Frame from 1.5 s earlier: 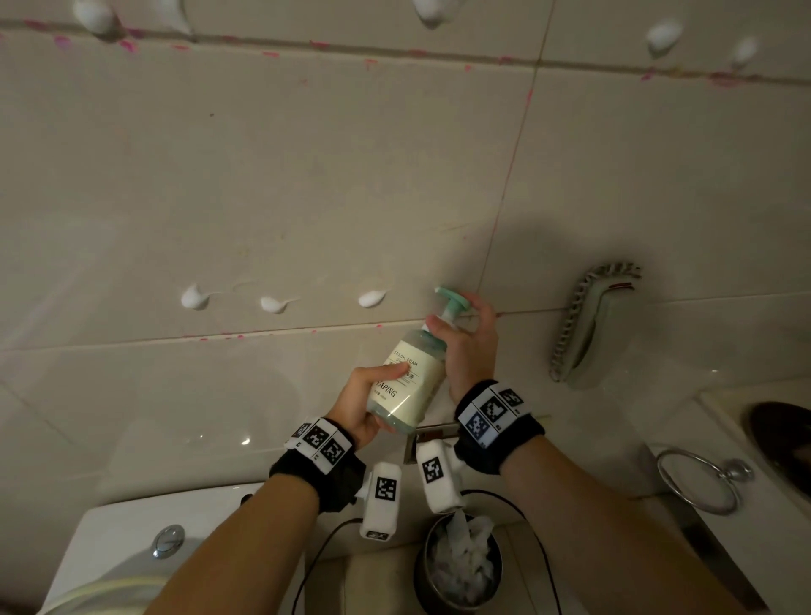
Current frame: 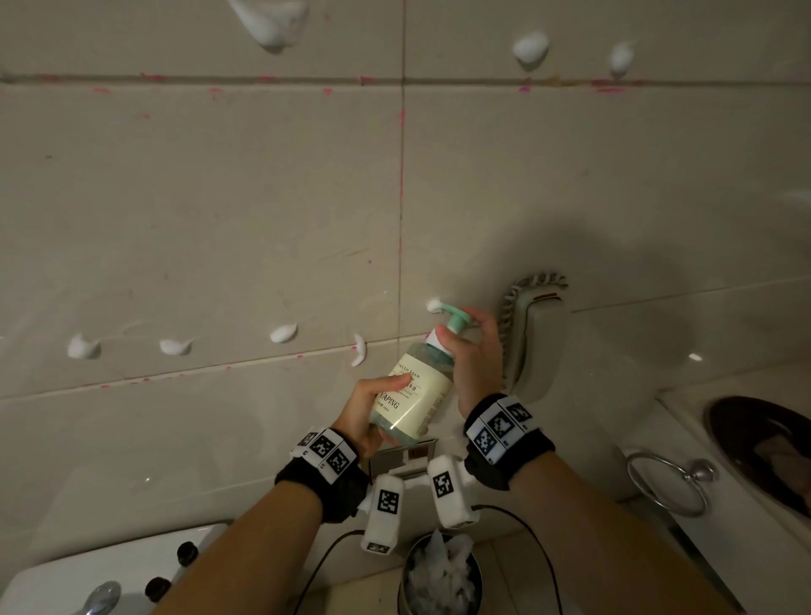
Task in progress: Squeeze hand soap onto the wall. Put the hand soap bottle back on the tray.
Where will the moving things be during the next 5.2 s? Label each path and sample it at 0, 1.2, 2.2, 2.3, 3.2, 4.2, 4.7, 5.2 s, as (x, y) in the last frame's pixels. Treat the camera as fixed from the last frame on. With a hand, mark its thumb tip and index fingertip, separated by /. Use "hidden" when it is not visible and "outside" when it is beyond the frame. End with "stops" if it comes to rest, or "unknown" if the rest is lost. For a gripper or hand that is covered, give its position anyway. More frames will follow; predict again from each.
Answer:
green pump soap bottle: (417, 385) (419, 271) (385, 286) (393, 295) outside outside outside outside
left hand: (412, 384)/(426, 387) (416, 303)/(403, 271) (390, 308)/(403, 297) (393, 314)/(411, 301) (737, 437)/(749, 466) outside outside/(810, 393) (809, 394)/(785, 391)
right hand: (433, 329)/(451, 310) (414, 189)/(444, 146) (407, 198)/(440, 177) (433, 194)/(454, 179) outside outside outside outside

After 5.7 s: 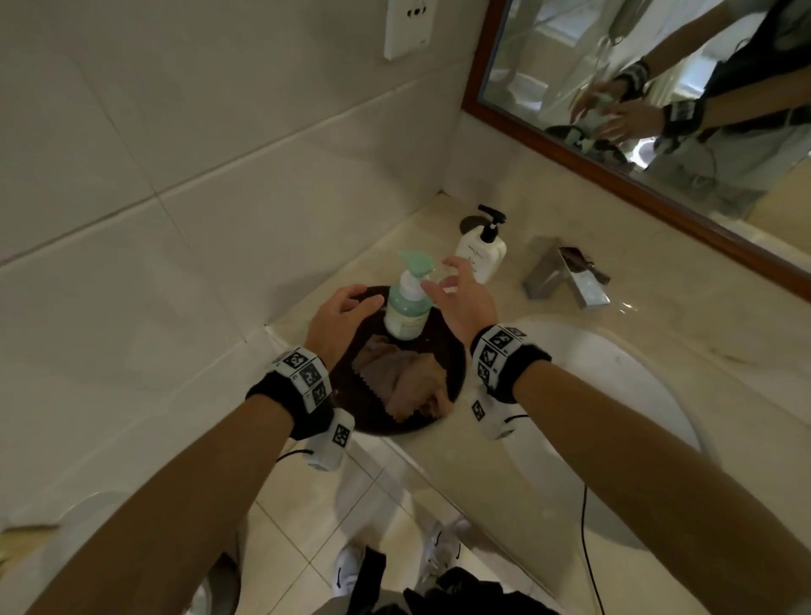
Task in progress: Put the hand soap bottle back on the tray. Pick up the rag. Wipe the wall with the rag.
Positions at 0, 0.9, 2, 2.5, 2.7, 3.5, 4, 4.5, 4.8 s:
brown rag: (402, 378) (395, 379) (410, 354) (380, 469) (307, 610) hidden hidden hidden hidden
left hand: (382, 295)/(371, 288) (383, 325)/(370, 320) (387, 335)/(390, 310) (312, 396)/(306, 420) (204, 503)/(186, 559) unknown
right hand: (427, 278)/(443, 262) (409, 363)/(420, 351) (409, 309)/(411, 315) (376, 421)/(375, 398) (324, 533)/(327, 515) unknown

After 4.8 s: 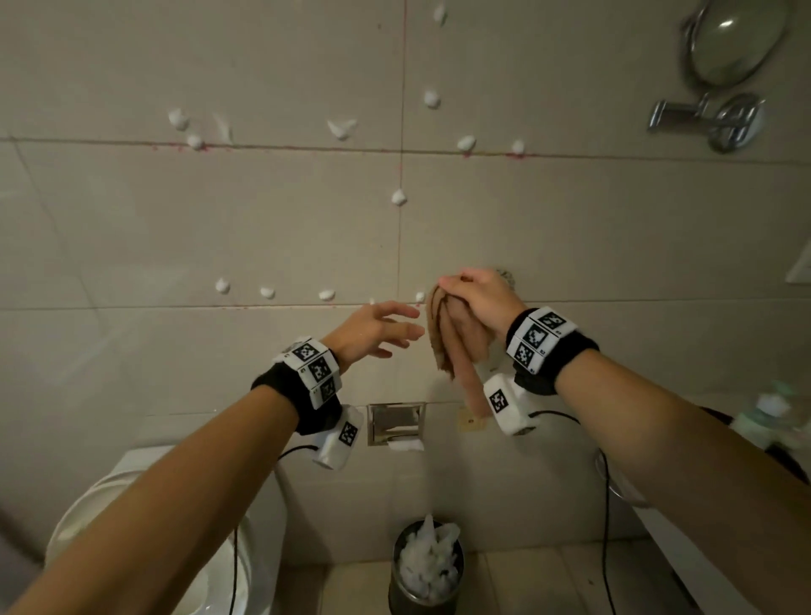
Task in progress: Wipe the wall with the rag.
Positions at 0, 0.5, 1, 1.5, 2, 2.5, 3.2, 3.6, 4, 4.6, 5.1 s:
brown rag: (457, 339) (465, 341) (464, 330) (426, 320) (388, 301) (385, 294) (396, 255) (390, 202) (384, 160) (458, 74) outside
left hand: (423, 328)/(421, 317) (400, 296)/(406, 299) (403, 279)/(409, 297) (425, 296)/(428, 301) (394, 270)/(384, 278) (385, 246)/(386, 255) (382, 222)/(385, 230) (391, 158)/(388, 173) (373, 112)/(383, 126) (431, 14)/(422, 1) (458, 1)/outside
right hand: (438, 277)/(439, 293) (471, 304)/(469, 283) (490, 273)/(483, 266) (453, 263)/(449, 264) (421, 260)/(447, 283) (401, 249)/(400, 255) (430, 214)/(427, 217) (414, 178)/(414, 177) (385, 121)/(386, 132) (466, 47)/(471, 51) outside

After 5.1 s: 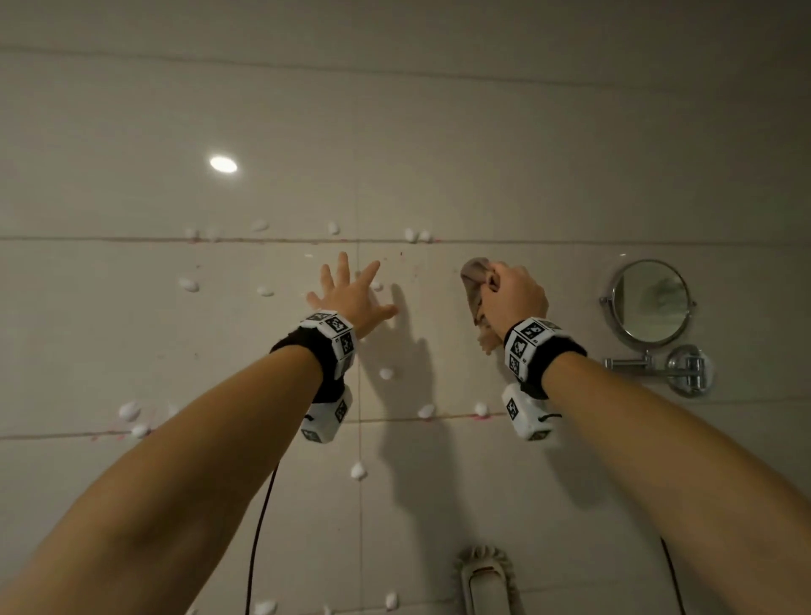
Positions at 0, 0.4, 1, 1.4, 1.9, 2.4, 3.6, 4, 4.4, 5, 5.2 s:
brown rag: (479, 297) (477, 270) (448, 257) (477, 274) (458, 275) (420, 271) (397, 312) (393, 273) (394, 292) (394, 277) (393, 305)
left hand: (398, 307)/(376, 260) (399, 304)/(383, 254) (372, 298)/(363, 273) (366, 300)/(365, 264) (367, 305)/(362, 262) (360, 314)/(353, 260) (334, 331)/(329, 272) (333, 334)/(330, 272) (333, 331)/(331, 274) (338, 331)/(333, 272) (335, 334)/(332, 280)
right hand: (490, 279)/(491, 263) (485, 268)/(485, 253) (417, 254)/(426, 234) (449, 277)/(452, 255) (430, 281)/(429, 261) (393, 287)/(386, 264) (369, 333)/(362, 313) (362, 291)/(356, 271) (368, 309)/(361, 293) (369, 293)/(361, 276) (369, 323)/(362, 304)

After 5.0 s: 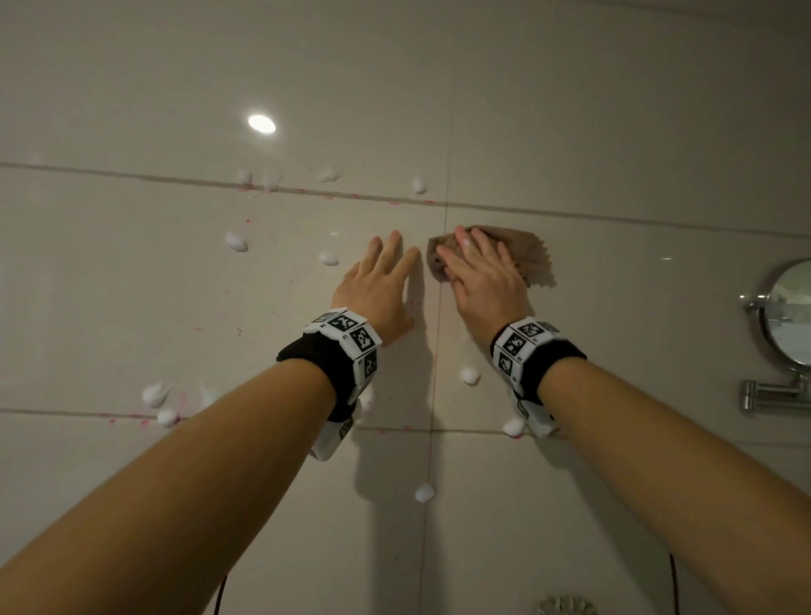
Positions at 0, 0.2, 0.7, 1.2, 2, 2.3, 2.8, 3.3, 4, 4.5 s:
brown rag: (489, 255) (485, 290) (484, 283) (466, 257) (465, 341) (474, 242) (477, 303) (471, 330) (490, 250) (442, 203)
left hand: (412, 316)/(412, 243) (409, 320)/(411, 252) (398, 332)/(407, 263) (377, 319)/(388, 249) (379, 318)/(392, 255) (387, 315)/(398, 254) (395, 333)/(405, 269) (390, 330)/(400, 267) (386, 298)/(384, 220) (368, 280)/(326, 177)
right hand: (455, 272)/(444, 250) (452, 310)/(443, 285) (450, 304)/(440, 279) (438, 279)/(421, 250) (441, 365)/(429, 347) (440, 258)/(433, 241) (445, 321)/(433, 302) (450, 354)/(434, 337) (455, 252)/(459, 221) (402, 203)/(405, 176)

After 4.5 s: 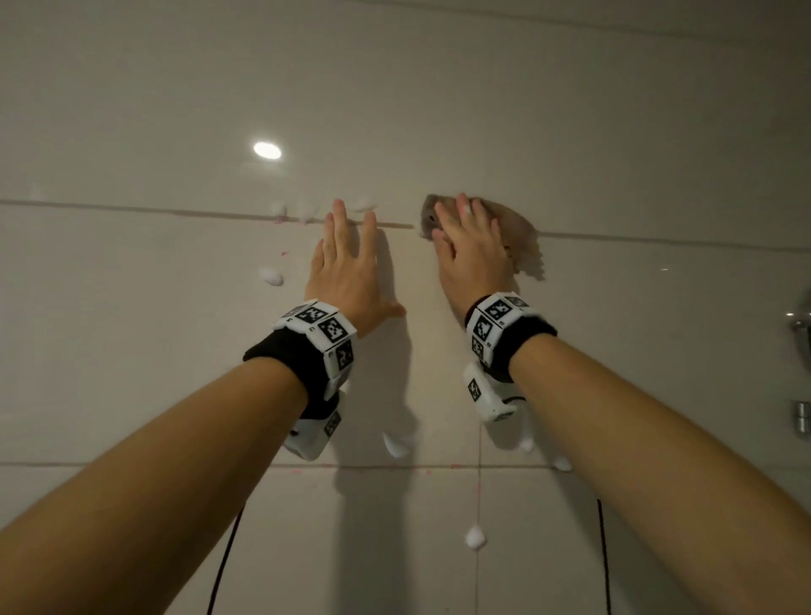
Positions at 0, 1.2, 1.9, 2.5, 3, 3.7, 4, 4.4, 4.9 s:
brown rag: (480, 230) (393, 251) (395, 241) (393, 241) (455, 265) (388, 247) (299, 229) (367, 235) (279, 238)
left hand: (407, 310)/(364, 207) (361, 298)/(325, 217) (325, 300)/(295, 230) (299, 301)/(256, 228) (292, 303)/(238, 217) (265, 306)/(220, 220) (245, 312)/(194, 229) (232, 312)/(187, 232) (179, 307)/(125, 223)
right hand: (441, 231)/(441, 203) (358, 271)/(355, 240) (357, 253)/(356, 225) (357, 250)/(353, 220) (416, 257)/(428, 230) (354, 252)/(349, 222) (271, 247)/(257, 208) (340, 248)/(328, 222) (253, 253)/(241, 231)

